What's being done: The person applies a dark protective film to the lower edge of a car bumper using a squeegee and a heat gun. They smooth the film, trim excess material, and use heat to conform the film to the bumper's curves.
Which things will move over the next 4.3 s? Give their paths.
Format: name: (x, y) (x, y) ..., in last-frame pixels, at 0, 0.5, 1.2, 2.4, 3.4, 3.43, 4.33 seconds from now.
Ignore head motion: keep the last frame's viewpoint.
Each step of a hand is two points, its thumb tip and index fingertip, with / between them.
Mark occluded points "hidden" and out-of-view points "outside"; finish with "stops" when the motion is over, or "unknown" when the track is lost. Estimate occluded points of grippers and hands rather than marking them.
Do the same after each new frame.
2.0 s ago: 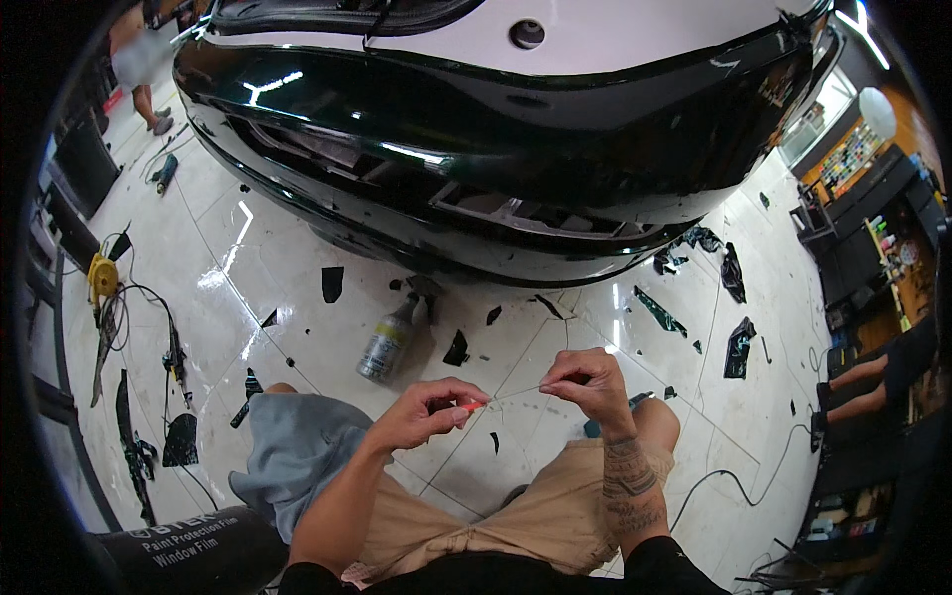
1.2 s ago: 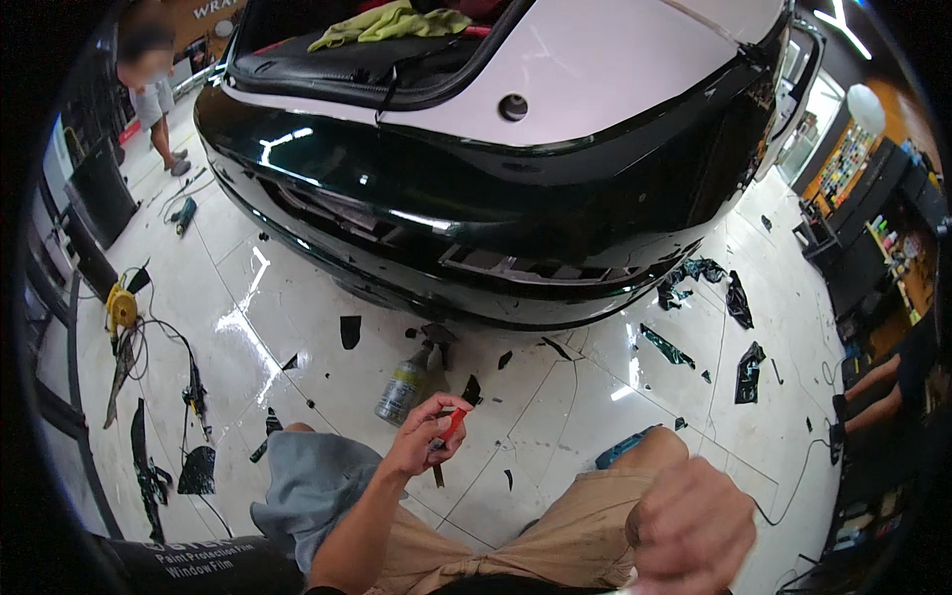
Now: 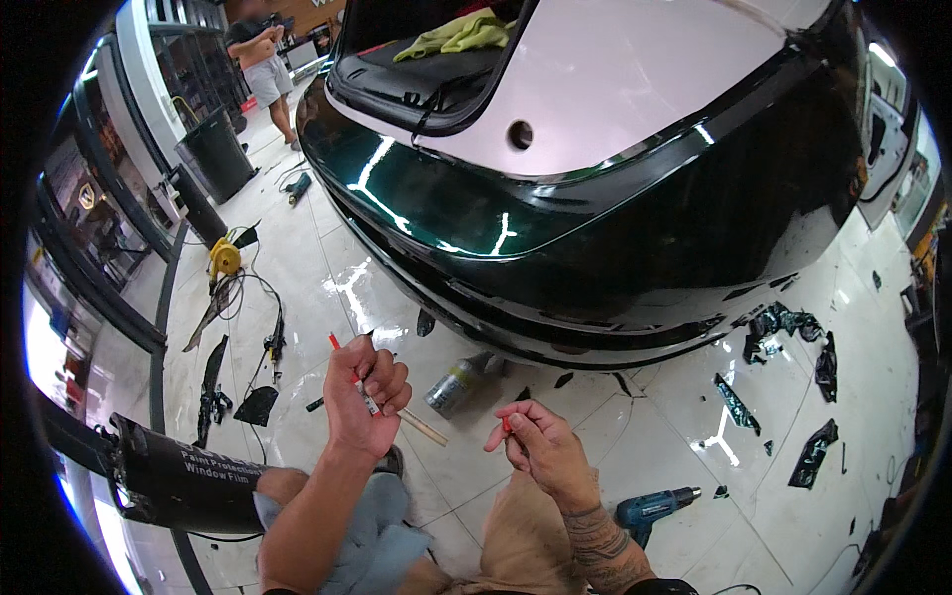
silver utility knife: (405, 416) (386, 372) (412, 410) (415, 432) (419, 450) (419, 451) (503, 409)
red blade case: (354, 375) (336, 347) (392, 360) (449, 403) (484, 408) (484, 407) hidden
small red cap: (507, 424) (456, 401) (449, 357) hidden hidden hidden hidden
left hand: (358, 340)/(357, 373) (334, 320)/(335, 322) (365, 316)/(410, 364) (467, 368)/(464, 404) (507, 424)/(482, 431) (505, 420)/(484, 426) (336, 552)/(342, 553)
right hand: (512, 417)/(498, 416) (467, 393)/(451, 396) (459, 351)/(450, 342) (477, 364)/(472, 357) (500, 398)/(493, 383) (500, 399)/(492, 384) (500, 425)/(506, 443)

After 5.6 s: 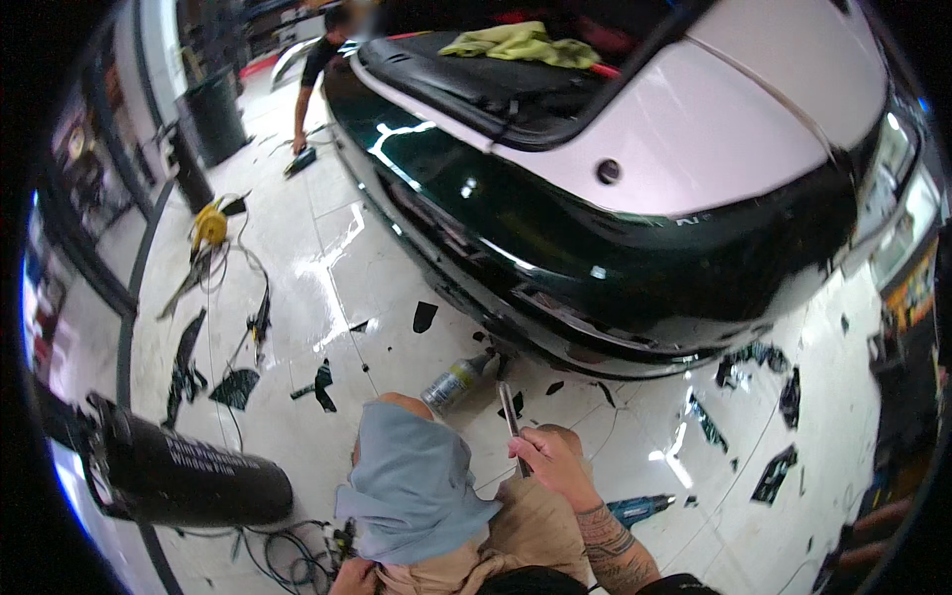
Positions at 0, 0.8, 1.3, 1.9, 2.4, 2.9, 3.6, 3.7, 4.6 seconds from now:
silver utility knife: (515, 428) (538, 438) (529, 442) (493, 430) (444, 317) (441, 329) (449, 325) (447, 325) (439, 363)
left hand: (375, 574)/(375, 568) (345, 543)/(352, 538) (353, 548)/(355, 550) (500, 430)/(509, 417) (430, 299)/(453, 310) (414, 305)/(442, 315) (423, 306)/(449, 312) (421, 307)/(446, 312) (493, 356)/(513, 344)
right hand: (511, 442)/(515, 457) (534, 451)/(533, 467) (526, 456)/(526, 469) (485, 451)/(486, 445) outside (603, 401)/(607, 406) (578, 369)/(579, 379) (576, 371)/(577, 381) (557, 374)/(555, 392)

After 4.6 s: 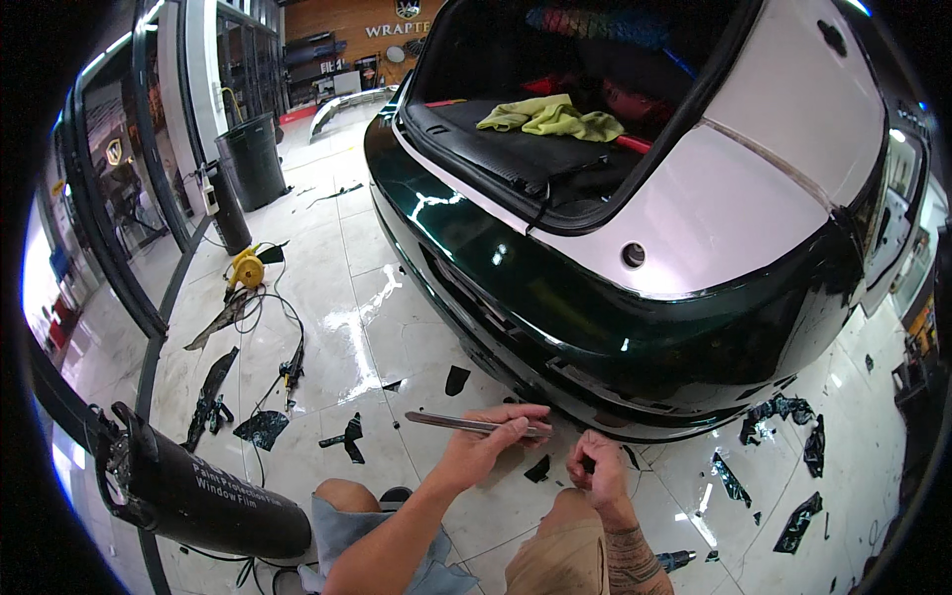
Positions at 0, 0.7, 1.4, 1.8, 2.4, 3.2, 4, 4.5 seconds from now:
silver utility knife: (476, 425) (493, 422) (490, 422) (490, 423) (492, 427) (492, 432) (534, 440) (536, 458)
thin snap-off blade strip: hidden (561, 434) (559, 440) (570, 450) (566, 453) (564, 453) hidden hidden
left hand: (525, 421)/(543, 411) (516, 414)/(529, 405) (525, 413)/(534, 407) (526, 415)/(534, 411) (525, 419)/(535, 411) (529, 425)/(538, 417) (537, 432)/(552, 445) (567, 459)/(571, 471)
right hand: (582, 438)/(579, 454) (565, 447)/(554, 434) (564, 444)/(562, 441) (558, 448)/(555, 443) (562, 452)/(556, 448) (566, 456)/(560, 453) (579, 466)/(571, 471) (570, 480)/(567, 482)

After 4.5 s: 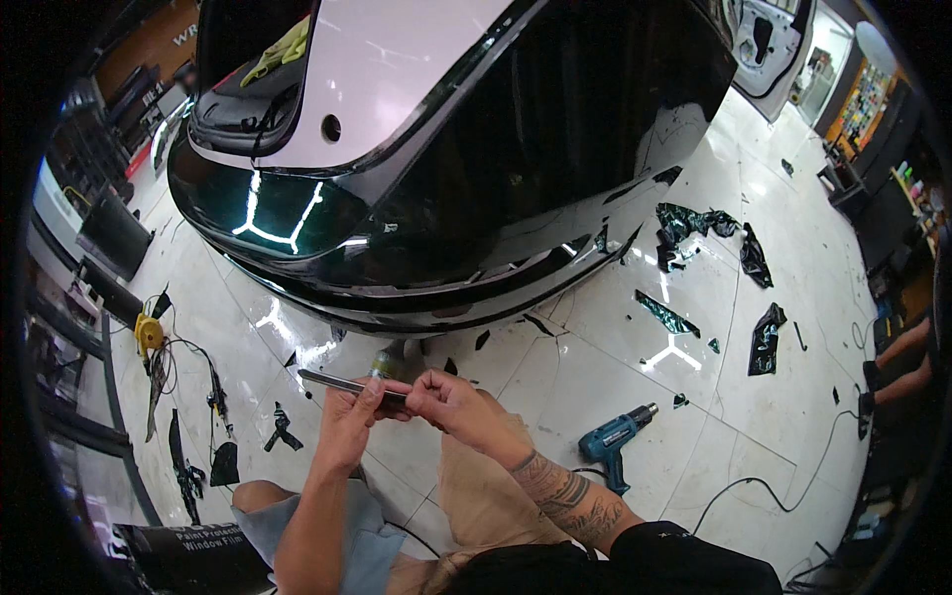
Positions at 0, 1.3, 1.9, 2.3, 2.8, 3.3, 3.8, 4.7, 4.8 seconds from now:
silver utility knife: (357, 388) (411, 455) (341, 323) (267, 287) (252, 264) (290, 300) (277, 294) (252, 261) (254, 260)
left hand: (377, 381)/(401, 389) (404, 454)/(420, 460) (261, 293)/(249, 262) (230, 267)/(234, 249) (223, 158)/(233, 146) (226, 291)/(231, 249) (248, 312)/(245, 257) (231, 235)/(214, 192) (232, 235)/(213, 192)
right hand: (413, 397)/(420, 397) (432, 476)/(425, 466) (365, 347)/(348, 327) (272, 300)/(284, 289) (275, 287)/(263, 265) (329, 312)/(306, 291) (319, 312)/(301, 291) (272, 286)/(266, 262) (272, 284)/(266, 261)

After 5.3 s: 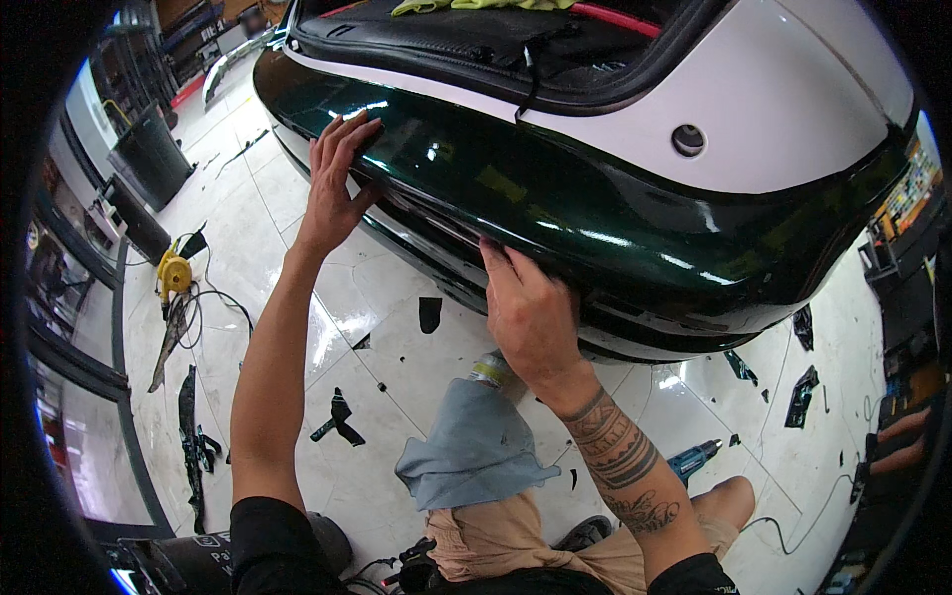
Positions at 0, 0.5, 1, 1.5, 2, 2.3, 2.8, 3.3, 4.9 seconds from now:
silver utility knife: (461, 232) (460, 233) (461, 235) (463, 237) (457, 238) (461, 241) (464, 242) (459, 242) (505, 289)
right hand: (489, 276)/(486, 243) (490, 277)/(487, 248) (491, 281)/(489, 251) (486, 281)/(486, 245) (482, 277)/(479, 246) (483, 288)/(483, 253) (481, 288)/(481, 251) (474, 290)/(473, 252) (540, 343)/(537, 303)

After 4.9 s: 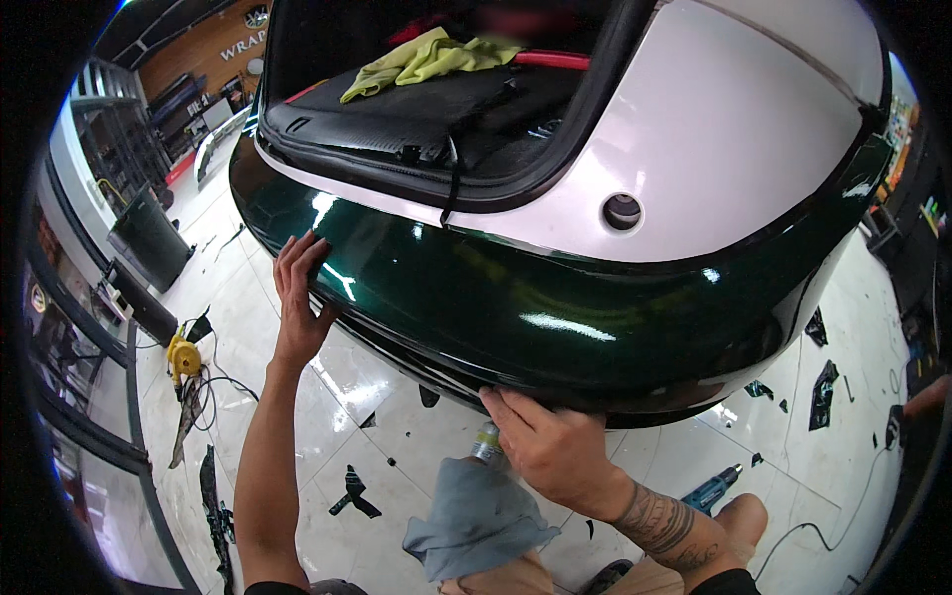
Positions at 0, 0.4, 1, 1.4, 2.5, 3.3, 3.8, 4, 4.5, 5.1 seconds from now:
silver utility knife: (464, 385) (485, 384) (521, 397) (535, 400) (620, 415) (674, 415) (697, 406) (708, 401) (724, 391) (741, 374)
left hand: (336, 302)/(326, 243) (341, 295)/(327, 236) (342, 292)/(327, 235) (338, 293)/(329, 237) (334, 292)/(327, 237) (336, 290)/(323, 235) (332, 291)/(320, 234) (330, 286)/(320, 234) (330, 280)/(319, 234) (324, 277)/(313, 229)
right hand: (504, 431)/(496, 395) (523, 427)/(508, 393) (562, 432)/(543, 397) (579, 431)/(557, 405) (659, 438)/(641, 418) (708, 433)/(694, 419) (729, 418)/(717, 410) (735, 414)/(726, 404) (744, 397)/(736, 387) (756, 379)/(750, 367)

